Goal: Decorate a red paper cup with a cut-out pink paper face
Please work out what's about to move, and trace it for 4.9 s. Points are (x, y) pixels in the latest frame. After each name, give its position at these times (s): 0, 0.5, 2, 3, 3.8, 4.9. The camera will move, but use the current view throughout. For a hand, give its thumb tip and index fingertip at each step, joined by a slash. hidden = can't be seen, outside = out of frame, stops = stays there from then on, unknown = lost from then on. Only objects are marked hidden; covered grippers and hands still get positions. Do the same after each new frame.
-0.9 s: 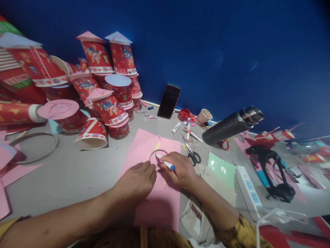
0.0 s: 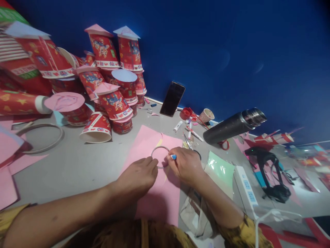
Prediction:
small metal ring: (160, 157) (161, 157) (160, 157) (161, 150) (113, 153) (112, 148)
white marker with blue end: (172, 157) (172, 154) (172, 158) (190, 145) (197, 139) (197, 139)
small pink paper sheet: (153, 172) (153, 172) (153, 172) (153, 172) (153, 172) (158, 163)
left hand: (152, 171)/(151, 175) (150, 171)/(151, 177) (148, 173)/(147, 178) (159, 162)/(163, 138) (127, 166)/(119, 148) (145, 158)/(141, 153)
right hand: (169, 156)/(170, 159) (167, 154)/(169, 158) (168, 155)/(167, 157) (180, 151)/(178, 149) (185, 149)/(182, 148) (188, 163)/(177, 156)

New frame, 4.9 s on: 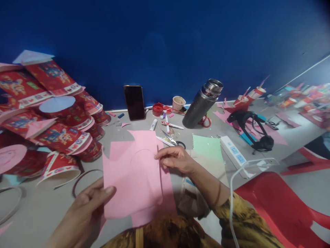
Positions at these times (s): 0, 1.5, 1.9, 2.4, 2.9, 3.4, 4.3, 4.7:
small pink paper sheet: (133, 176) (121, 167) (125, 167) (124, 167) (125, 166) (123, 167) (117, 172) (115, 175)
black-handled scissors: (175, 142) (160, 154) (156, 158) (157, 158) (157, 158) (156, 158) (156, 159) (156, 162)
left hand: (117, 178)/(120, 172) (118, 181)/(107, 162) (112, 171)/(110, 167) (120, 179)/(110, 167) (121, 180)/(111, 167) (119, 180)/(109, 168) (109, 186)/(101, 167) unknown
right hand: (161, 163)/(153, 159) (160, 168)/(161, 165) (158, 168)/(158, 169) (156, 170)/(159, 168) (158, 167)/(159, 169) (157, 169)/(159, 169) (157, 170)/(159, 170) (155, 172)/(160, 172)

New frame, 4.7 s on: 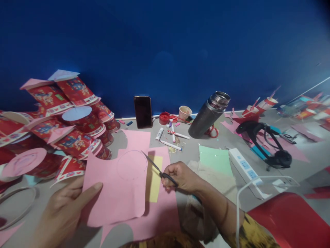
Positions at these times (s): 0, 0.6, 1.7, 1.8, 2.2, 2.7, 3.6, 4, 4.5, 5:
small pink paper sheet: (120, 183) (116, 186) (111, 193) (111, 194) (108, 196) (101, 201) (102, 207) (100, 211) (99, 212) (95, 219)
black-handled scissors: (161, 173) (161, 174) (161, 178) (161, 178) (160, 180) (161, 183) (160, 187) (161, 189) (161, 190) (162, 194)
right hand: (159, 184)/(164, 183) (160, 186)/(164, 185) (160, 192)/(165, 189) (160, 192)/(165, 189) (160, 194)/(165, 191) (162, 198)/(167, 194) (164, 203)/(166, 198) (164, 206)/(166, 200) (165, 209)/(167, 201) (165, 213)/(168, 205)

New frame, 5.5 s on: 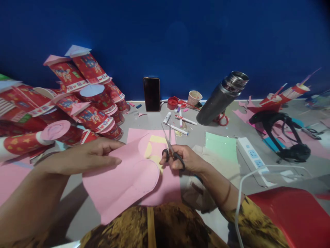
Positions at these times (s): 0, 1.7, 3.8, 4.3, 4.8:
small pink paper sheet: (120, 178) (136, 116) hidden (134, 121) (134, 123)
left hand: (120, 155)/(131, 150) (148, 125)/(141, 120) unknown
right hand: (169, 169)/(164, 158) (170, 156)/(166, 158) (167, 154)/(165, 159) stops

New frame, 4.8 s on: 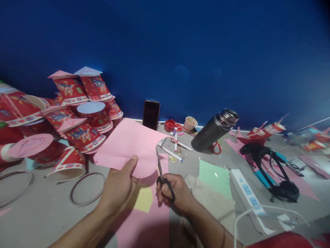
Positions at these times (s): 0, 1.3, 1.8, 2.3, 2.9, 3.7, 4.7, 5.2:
small pink paper sheet: (130, 147) (136, 147) (136, 147) (136, 147) (135, 146) (135, 145) (135, 149) (135, 151)
black-handled scissors: (162, 178) (163, 179) (163, 180) (163, 180) (162, 181) (161, 181) (161, 186) (160, 187)
left hand: (138, 157)/(141, 167) (141, 158)/(140, 163) (140, 158)/(136, 170) (140, 158)/(139, 167) (141, 158)/(140, 161) (143, 160)/(135, 164) (137, 160)/(137, 158) (138, 163)/(140, 157)
right hand: (162, 186)/(157, 191) (162, 191)/(160, 193) (164, 191)/(160, 193) (163, 192)/(160, 193) (163, 191)/(160, 194) (160, 193)/(160, 196) (158, 199)/(162, 201) (160, 199)/(163, 202)

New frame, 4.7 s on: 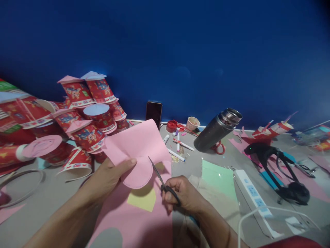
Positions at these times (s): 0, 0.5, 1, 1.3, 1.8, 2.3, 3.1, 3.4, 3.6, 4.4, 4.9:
small pink paper sheet: (138, 149) (138, 151) (139, 156) (140, 158) (141, 161) (141, 162) (144, 167) (146, 164) (147, 162) (152, 155) (136, 151)
black-handled scissors: (163, 185) (163, 186) (162, 188) (162, 190) (162, 192) (163, 193) (163, 196) (163, 197) (163, 196) (164, 185) (164, 190)
left hand: (140, 159)/(140, 158) (140, 162)/(142, 157) (139, 165)/(143, 157) (137, 167)/(143, 160) (139, 170)/(146, 160) (138, 174)/(146, 166) (138, 176)/(142, 172) unknown
right hand: (161, 198)/(165, 200) (163, 198)/(166, 202) (162, 201)/(166, 205) (161, 203)/(167, 206) (160, 206)/(167, 209) (162, 209)/(168, 210) (160, 213)/(169, 212) (161, 213)/(168, 213) (161, 215)/(168, 212) (166, 193)/(164, 201) (166, 200)/(164, 206)

